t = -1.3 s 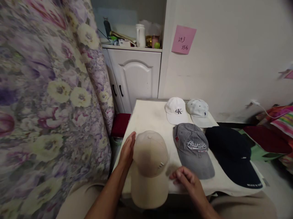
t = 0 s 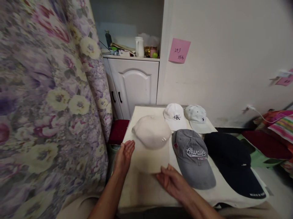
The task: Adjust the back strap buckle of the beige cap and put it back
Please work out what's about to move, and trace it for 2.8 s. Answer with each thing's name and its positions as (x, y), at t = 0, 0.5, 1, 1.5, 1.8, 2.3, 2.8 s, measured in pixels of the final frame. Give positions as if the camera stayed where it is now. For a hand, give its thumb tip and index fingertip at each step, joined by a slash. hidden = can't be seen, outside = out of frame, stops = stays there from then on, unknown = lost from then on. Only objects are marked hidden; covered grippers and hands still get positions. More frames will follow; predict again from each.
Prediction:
beige baseball cap: (152, 141) (151, 127) (153, 131) stops
left hand: (123, 144)/(130, 141) (127, 144)/(131, 143) (133, 145)/(134, 144) (144, 152)/(144, 147) (143, 152)/(141, 149) (150, 147)/(146, 149) (148, 151)/(145, 151)
right hand: (160, 169)/(159, 160) (155, 142)/(157, 140) (158, 146)/(159, 146) (159, 147)/(158, 149) (158, 149)/(156, 153) (161, 155)/(161, 158) (162, 158)/(161, 158)

